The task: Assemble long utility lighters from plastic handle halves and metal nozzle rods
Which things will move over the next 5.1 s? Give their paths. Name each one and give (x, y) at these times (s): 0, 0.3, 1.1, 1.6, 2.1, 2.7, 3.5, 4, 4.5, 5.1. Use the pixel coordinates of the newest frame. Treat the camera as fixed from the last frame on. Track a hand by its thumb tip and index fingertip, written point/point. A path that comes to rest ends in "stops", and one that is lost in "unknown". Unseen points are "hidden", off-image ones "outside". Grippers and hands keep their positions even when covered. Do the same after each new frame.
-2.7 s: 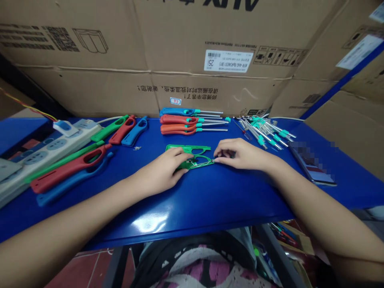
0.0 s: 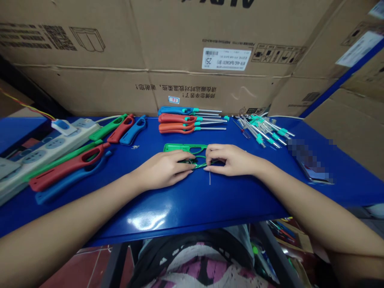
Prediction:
small teal plastic trigger: hidden hidden hidden hidden hidden hidden (254, 115) (235, 132) (229, 141) (225, 143)
right hand: (208, 170)/(209, 168) (209, 169)/(207, 166) (214, 146)/(215, 149) (251, 128)/(251, 127) (251, 126)/(252, 118) (258, 126)/(256, 122) (254, 118)/(254, 118) (235, 133)/(232, 132) (229, 144)/(224, 141) (227, 145)/(231, 145)

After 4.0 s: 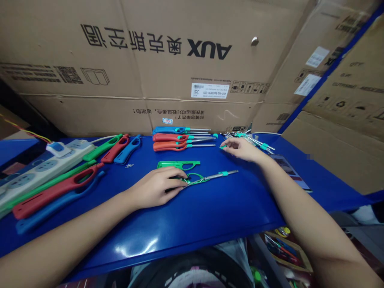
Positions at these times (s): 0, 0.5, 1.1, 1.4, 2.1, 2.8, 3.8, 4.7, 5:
small teal plastic trigger: (223, 148) (218, 157) (215, 158) (202, 167) (193, 178) (191, 180) stops
left hand: (182, 188)/(190, 188) (182, 187)/(189, 187) (182, 187)/(190, 186) (183, 187)/(188, 182) (184, 185)/(190, 179) (185, 186)/(188, 180) (184, 188)/(197, 180) stops
right hand: (223, 149)/(221, 149) (219, 160)/(214, 157) (217, 161)/(221, 160) (207, 169)/(208, 170) (198, 180)/(199, 182) (198, 182)/(200, 184) (204, 185)/(203, 184) (201, 182)/(200, 185) (200, 182)/(203, 187)

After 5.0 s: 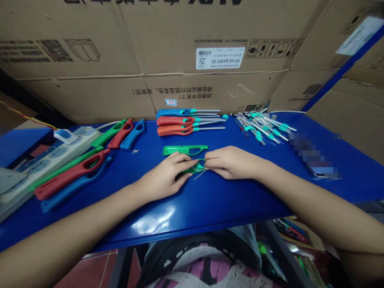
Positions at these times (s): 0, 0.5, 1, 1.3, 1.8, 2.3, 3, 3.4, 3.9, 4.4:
small silver igniter part: hidden hidden hidden hidden hidden (241, 124) (184, 150) (179, 150) (191, 152) (194, 159)
left hand: (190, 172)/(202, 163) (189, 174)/(199, 165) (187, 174)/(203, 167) (188, 174)/(205, 167) (191, 174)/(203, 168) (190, 174)/(205, 168) (192, 154)/(194, 150) (183, 145)/(183, 150) (196, 157)/(193, 161) (196, 163)/(195, 161)
right hand: (208, 168)/(211, 173) (221, 134)/(215, 134) (250, 121)/(244, 119) (244, 124)/(238, 124) (243, 127)/(238, 126) (241, 128)/(236, 128) (201, 162)/(189, 161) (205, 180)/(201, 180) (200, 164)/(202, 163) (202, 159)/(202, 161)

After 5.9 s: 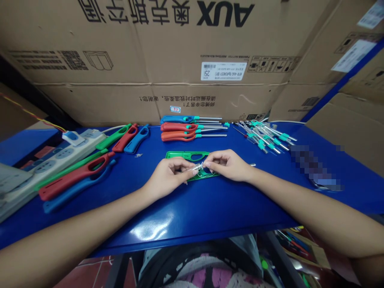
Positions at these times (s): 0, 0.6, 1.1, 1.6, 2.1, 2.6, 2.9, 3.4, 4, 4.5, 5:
small silver igniter part: (197, 167) (197, 167) (197, 168) (197, 168) (197, 166) (189, 170) (189, 169) (191, 171) stops
left hand: (200, 172)/(198, 169) (200, 172)/(198, 169) (200, 171)/(198, 169) (199, 172)/(198, 168) (201, 169)/(200, 166) (191, 173)/(191, 170) (191, 176)/(192, 168) (190, 173)/(192, 173) (187, 170)/(189, 173) (193, 173)/(192, 173) (189, 173)/(193, 172)
right hand: (203, 167)/(204, 168) (203, 165)/(204, 167) (202, 166)/(204, 169) (200, 167)/(207, 170) (200, 165)/(206, 168) (210, 144)/(206, 146) (206, 150)/(204, 150) (200, 167)/(198, 160) (199, 168)/(199, 160) (199, 169)/(199, 161) (204, 166)/(206, 168)

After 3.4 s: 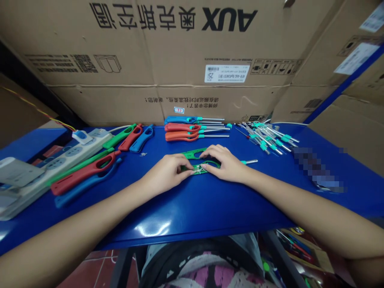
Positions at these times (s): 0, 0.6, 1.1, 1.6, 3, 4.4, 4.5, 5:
green handle half with wiring: (197, 170) (197, 170) (198, 170) (199, 169) (204, 168) stops
left hand: (194, 172)/(195, 172) (190, 169)/(192, 172) (196, 172)/(195, 172) (192, 172)/(196, 171) (201, 184)/(209, 172) (199, 180)/(210, 172) stops
right hand: (203, 166)/(201, 159) (202, 167)/(201, 160) (202, 168)/(201, 160) (207, 166)/(209, 167) (214, 170)/(210, 171) (217, 170)/(214, 172) stops

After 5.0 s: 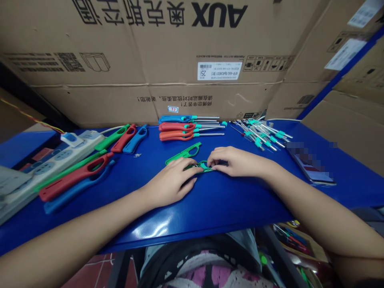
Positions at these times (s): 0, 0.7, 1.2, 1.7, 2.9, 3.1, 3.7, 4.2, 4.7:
green handle cover half: (184, 154) (184, 154) (184, 154) (184, 154) (180, 145) (190, 148) (199, 159) (201, 156) (197, 165)
left hand: (194, 179)/(205, 171) (188, 171)/(188, 172) (187, 171)/(188, 172) (188, 171)/(189, 170) (175, 153)/(179, 151) (182, 149)/(183, 146) (190, 158)/(191, 159) (192, 164)/(192, 153) (186, 172)/(188, 165)
right hand: (214, 168)/(210, 170) (214, 168)/(210, 171) (213, 168)/(210, 172) (213, 168)/(209, 171) (213, 154)/(206, 148) (210, 155)/(204, 136) (207, 169)/(202, 154) (209, 163)/(203, 150) (207, 170)/(201, 160)

